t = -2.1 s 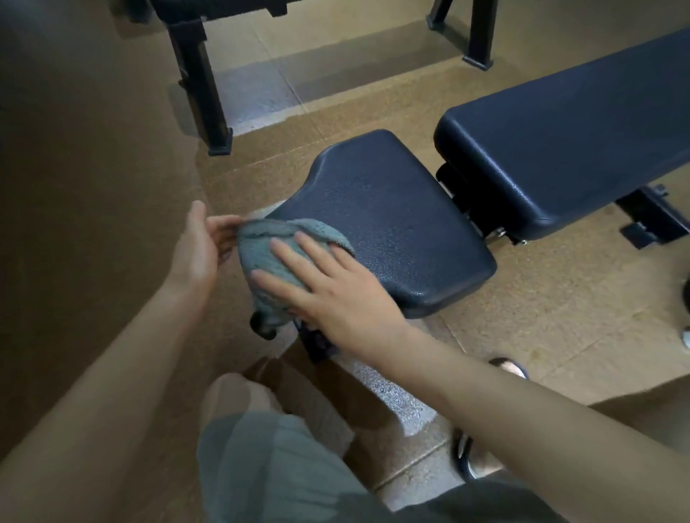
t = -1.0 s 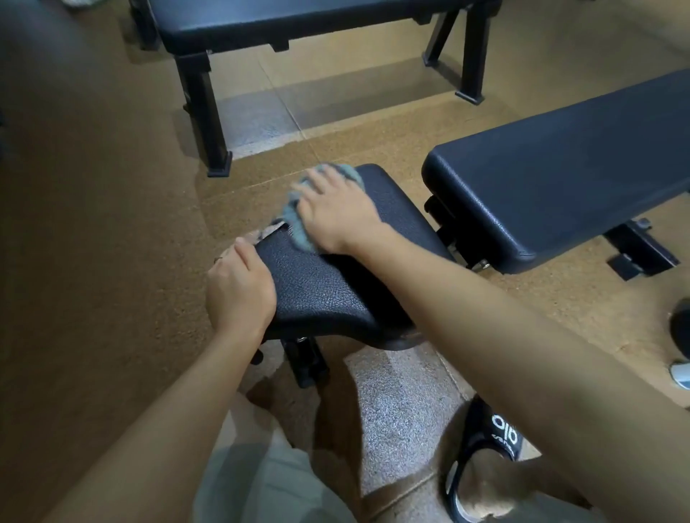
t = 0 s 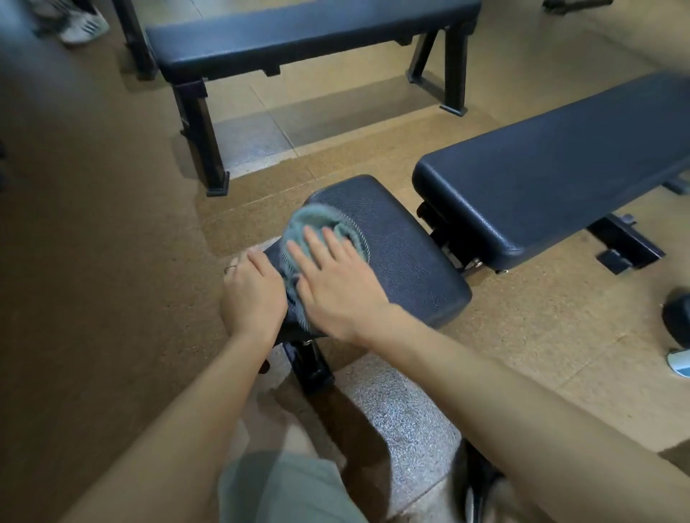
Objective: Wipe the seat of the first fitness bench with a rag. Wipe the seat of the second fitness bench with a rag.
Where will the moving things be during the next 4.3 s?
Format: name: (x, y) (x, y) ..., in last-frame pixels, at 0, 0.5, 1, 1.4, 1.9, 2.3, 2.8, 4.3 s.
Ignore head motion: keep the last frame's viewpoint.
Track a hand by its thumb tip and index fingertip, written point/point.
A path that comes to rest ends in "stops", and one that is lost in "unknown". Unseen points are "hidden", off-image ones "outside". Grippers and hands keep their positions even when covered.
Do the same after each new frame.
teal cleaning rag: (319, 250) (380, 220) (570, 113) outside outside outside outside (185, 47)
left hand: (246, 251)/(260, 262) (327, 233)/(296, 225) (596, 5)/(503, 31) outside outside outside outside (192, 59)/(196, 50)
right hand: (299, 273)/(296, 235) (384, 223)/(387, 197) (537, 88)/(554, 89) outside outside outside outside (217, 43)/(224, 44)

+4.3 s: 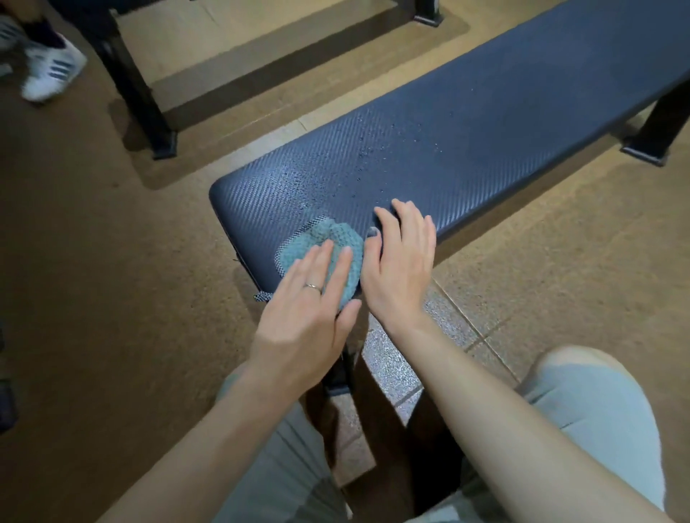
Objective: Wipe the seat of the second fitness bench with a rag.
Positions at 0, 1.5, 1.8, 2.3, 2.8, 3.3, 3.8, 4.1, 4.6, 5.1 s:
teal cleaning rag: (319, 259) (241, 158) (238, 194) (353, 223) (399, 213) (427, 214) (363, 151) (364, 200) (328, 172) (310, 139)
left hand: (346, 296)/(338, 253) (229, 158)/(238, 171) (244, 220)/(244, 194) (350, 253)/(364, 227) (410, 242)/(411, 209) (420, 241)/(449, 217) (379, 168)/(372, 142) (381, 225)/(378, 199) (343, 195)/(342, 171) (306, 152)/(302, 136)
right hand: (380, 231)/(381, 215) (382, 238)/(381, 217) (381, 239)/(382, 217) (449, 210)/(445, 187) (476, 153)/(470, 158) (472, 159)/(464, 161) (471, 160)/(461, 160) (468, 162)/(462, 162) (467, 156)/(463, 160) (485, 132)/(487, 141)

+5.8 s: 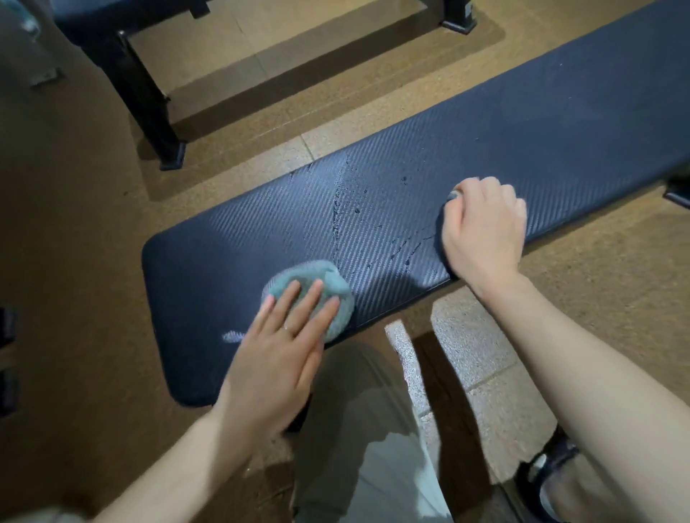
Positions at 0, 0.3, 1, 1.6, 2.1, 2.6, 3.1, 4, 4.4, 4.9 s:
teal cleaning rag: (309, 300) (386, 235) (428, 273) (370, 229) (350, 144) (386, 156) (407, 224) (418, 265) (425, 266) (418, 216)
left hand: (314, 337)/(330, 296) (391, 266)/(402, 236) (399, 307)/(437, 285) (386, 252)/(385, 218) (349, 152)/(340, 151) (405, 169)/(392, 144) (426, 254)/(421, 223) (413, 299)/(435, 262) (415, 301)/(446, 264) (424, 251)/(438, 222)
right hand: (462, 194)/(461, 200) (477, 193)/(476, 199) (530, 185)/(532, 187) (514, 175)/(517, 185) (522, 177)/(520, 186) (515, 180)/(513, 188) (516, 180)/(513, 185) (529, 159)/(522, 173) (548, 140)/(538, 154) (546, 142)/(539, 154)

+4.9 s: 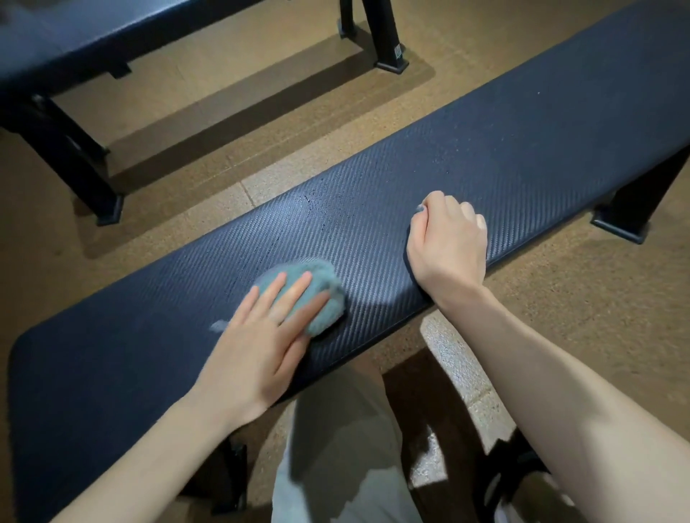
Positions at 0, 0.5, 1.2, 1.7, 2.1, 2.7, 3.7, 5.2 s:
teal cleaning rag: (301, 295) (283, 264) (307, 194) (285, 200) (343, 200) (369, 300) (478, 220) (443, 107)
left hand: (305, 334)/(325, 297) (292, 295)/(306, 262) (314, 208)/(315, 191) (277, 207)/(281, 190) (345, 226)/(358, 201) (361, 340)/(386, 304) (484, 249)/(491, 217) (441, 113)/(431, 114)
right hand: (428, 209)/(427, 217) (425, 207)/(428, 219) (431, 206)/(431, 220) (434, 203)/(432, 219) (448, 197)/(442, 208) (503, 183)/(497, 193) (537, 160)/(532, 171) (540, 157)/(535, 172)

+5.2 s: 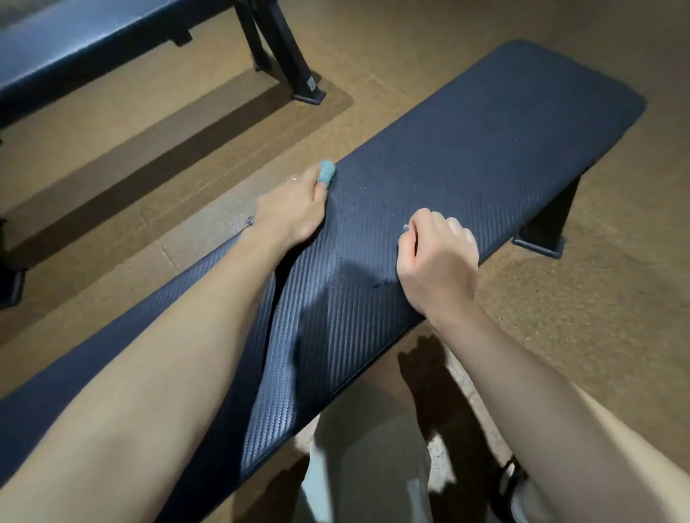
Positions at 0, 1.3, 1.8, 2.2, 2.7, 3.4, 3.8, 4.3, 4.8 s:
teal cleaning rag: (322, 174) (371, 235) (412, 266) (420, 286) (425, 281) (424, 172) (389, 155) (320, 175) (345, 191)
left hand: (319, 182)/(315, 179) (374, 264)/(385, 235) (412, 299)/(423, 264) (417, 321)/(434, 284) (421, 321)/(438, 281) (436, 194)/(436, 167) (400, 173)/(400, 151) (327, 173)/(314, 172) (356, 211)/(355, 190)
right hand: (417, 228)/(417, 241) (448, 202)/(441, 215) (472, 186)/(467, 198) (473, 184)/(468, 199) (507, 161)/(500, 176) (505, 158)/(503, 177) (494, 154)/(488, 170) (495, 152)/(489, 170) (497, 150)/(489, 164)

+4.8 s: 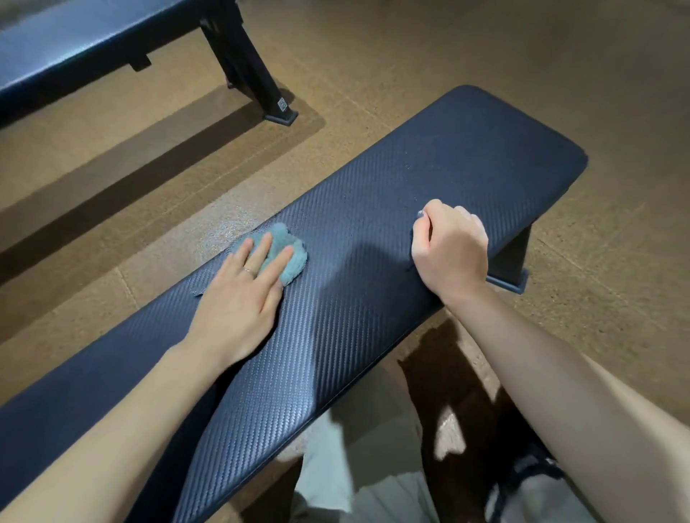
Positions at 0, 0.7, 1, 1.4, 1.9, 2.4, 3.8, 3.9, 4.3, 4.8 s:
teal cleaning rag: (271, 254) (344, 287) (300, 346) (419, 293) (448, 258) (438, 219) (321, 200) (355, 182) (408, 264) (465, 218)
left hand: (278, 279)/(285, 249) (349, 316)/(357, 279) (296, 383)/(316, 339) (410, 336)/(428, 295) (446, 292)/(462, 259) (438, 249)/(449, 222) (322, 222)/(325, 198) (359, 202)/(359, 178) (415, 297)/(422, 261) (465, 249)/(481, 221)
right hand: (428, 214)/(424, 225) (467, 199)/(462, 213) (470, 199)/(463, 213) (514, 178)/(508, 188) (507, 181)/(507, 190) (497, 181)/(487, 168) (474, 178)/(469, 173) (474, 178)/(469, 173) (518, 151)/(508, 150) (541, 130)/(534, 126)

